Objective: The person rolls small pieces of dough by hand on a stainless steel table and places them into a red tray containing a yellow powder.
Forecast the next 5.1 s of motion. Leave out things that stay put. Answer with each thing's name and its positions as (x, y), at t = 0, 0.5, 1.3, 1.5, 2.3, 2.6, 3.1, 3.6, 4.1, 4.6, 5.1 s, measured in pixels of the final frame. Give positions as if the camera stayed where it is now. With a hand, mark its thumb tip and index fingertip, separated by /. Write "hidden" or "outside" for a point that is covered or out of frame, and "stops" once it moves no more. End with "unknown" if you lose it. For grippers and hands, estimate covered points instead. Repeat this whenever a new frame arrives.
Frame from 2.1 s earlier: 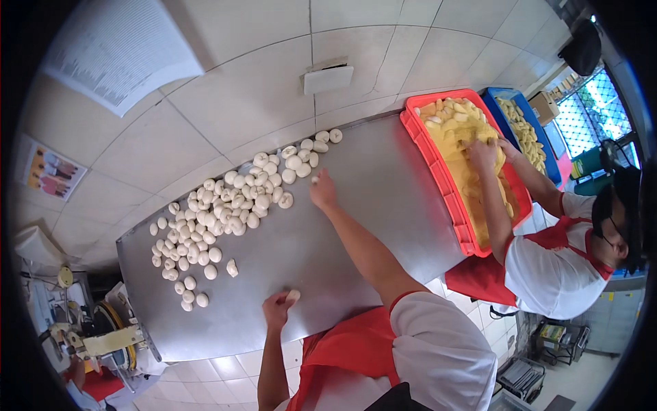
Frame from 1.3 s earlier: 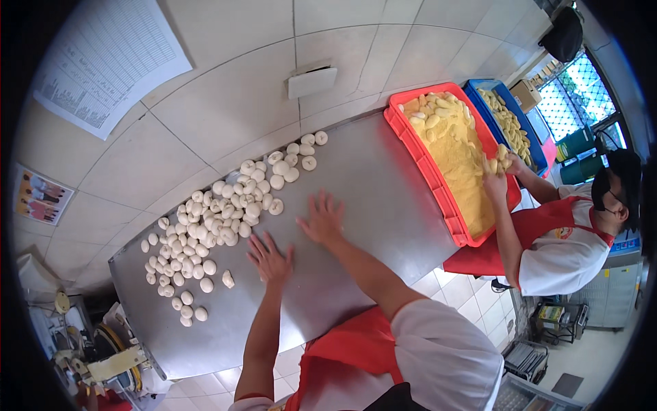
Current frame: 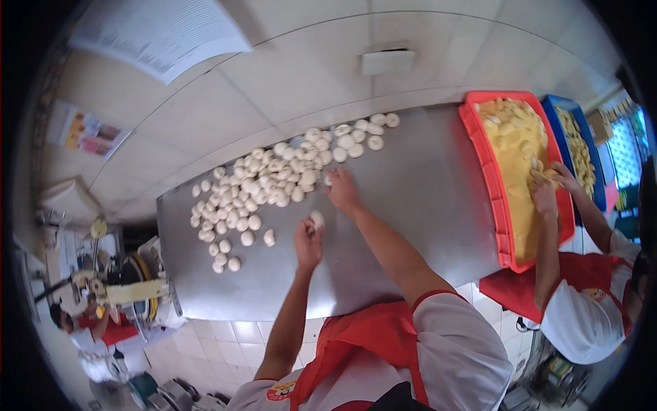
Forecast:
white dough piece: (317, 219) (347, 289) (358, 256) (360, 248) hidden hidden hidden hidden hidden hidden hidden
white dough piece: (330, 179) (394, 271) (386, 254) (385, 250) hidden hidden hidden hidden hidden hidden hidden
white dough piece: hidden hidden hidden hidden (338, 190) (313, 291) hidden hidden hidden hidden hidden
white dough piece: (376, 143) (376, 143) (376, 143) (376, 143) (376, 142) (378, 178) (385, 207) (390, 235) (395, 261) (517, 132) (517, 132)
left hand: (321, 227)/(314, 226) (354, 297)/(341, 280) (371, 235)/(359, 212) (372, 259)/(362, 240) (342, 195)/(337, 185) (315, 295)/(313, 289) (345, 264)/(327, 239) (364, 253)/(346, 230) (389, 289)/(384, 261) (371, 191)/(362, 175) (367, 178)/(361, 180)
right hand: (326, 184)/(328, 170) (396, 278)/(392, 269) (373, 214)/(386, 198) (379, 253)/(388, 244) (370, 145)/(378, 137) (383, 174)/(385, 171) (374, 269)/(386, 248) (365, 212)/(378, 194) (416, 249)/(395, 253) (432, 148)/(427, 145) (395, 157)/(397, 150)

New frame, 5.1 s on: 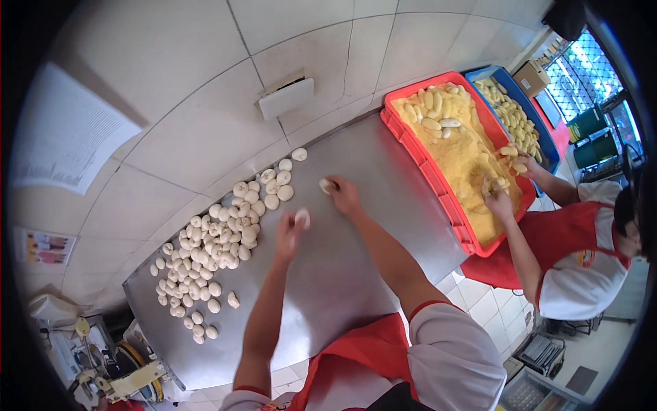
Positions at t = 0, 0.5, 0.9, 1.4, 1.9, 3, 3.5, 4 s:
white dough piece: (302, 218) (300, 340) (303, 325) (306, 307) hidden hidden hidden hidden
white dough piece: (326, 186) (358, 303) (348, 290) (335, 274) (484, 188) hidden hidden hidden
white dough piece: hidden hidden hidden hidden hidden (307, 339) (303, 321) (298, 300)
white dough piece: hidden hidden hidden hidden hidden (368, 300) (344, 246) (332, 267)
left hand: (304, 218)/(298, 221) (306, 342)/(298, 332) (315, 271)/(288, 254) (318, 312)/(300, 298) (319, 230)/(312, 212) (309, 339)/(302, 328) (309, 273)/(286, 253) (309, 303)/(295, 292)
right hand: (327, 187)/(327, 178) (364, 308)/(360, 296) (306, 253)/(312, 229) (330, 280)/(338, 267) (478, 225)/(450, 198) (370, 303)/(372, 298) (299, 246)/(310, 221) (330, 275)/(333, 261)

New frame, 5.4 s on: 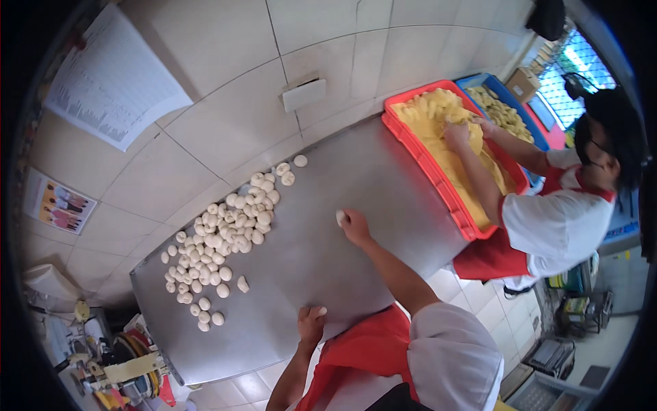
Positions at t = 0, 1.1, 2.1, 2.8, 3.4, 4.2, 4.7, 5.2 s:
white dough piece: (322, 310) (341, 294) hidden hidden hidden hidden hidden hidden
white dough piece: (340, 217) (342, 231) hidden hidden hidden hidden hidden hidden
white dough piece: hidden hidden (297, 248) (319, 310) hidden hidden hidden hidden
white dough piece: hidden hidden (296, 180) (373, 289) (352, 243) (488, 166) hidden hidden
white dough piece: hidden hidden hidden hidden hidden hidden (267, 210) (303, 315)
left hand: (321, 315)/(319, 309) (347, 296)/(337, 277) (304, 243)/(299, 247) (330, 317)/(314, 307) (339, 237)/(320, 217) (314, 243)/(302, 224) (275, 215)/(269, 215) (306, 321)/(300, 317)
right hand: (342, 220)/(340, 212) (343, 238)/(347, 225) (292, 184)/(302, 178) (370, 306)/(375, 289) (337, 216)/(349, 195) (488, 188)/(457, 164) (280, 194)/(285, 192) (393, 288)/(389, 277)

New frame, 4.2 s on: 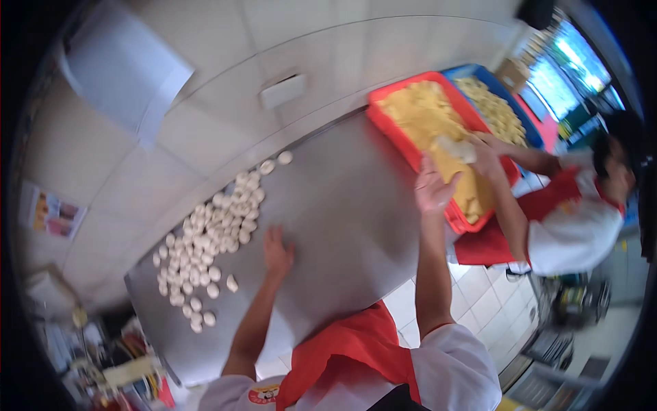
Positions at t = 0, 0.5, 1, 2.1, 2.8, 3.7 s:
white dough piece: hidden (244, 216) (289, 317) (310, 269) hidden hidden
white dough piece: hidden (256, 198) hidden (349, 261) hidden hidden
left hand: (293, 244)/(279, 226) (252, 219)/(246, 220) (293, 323)/(287, 319) (321, 276)/(311, 269) (244, 212)/(235, 208) (319, 318)/(301, 303)
right hand: (464, 173)/(429, 151) (255, 198)/(261, 195) (377, 283)/(371, 272) (347, 258)/(348, 255) (293, 170)/(293, 162) (350, 289)/(357, 264)

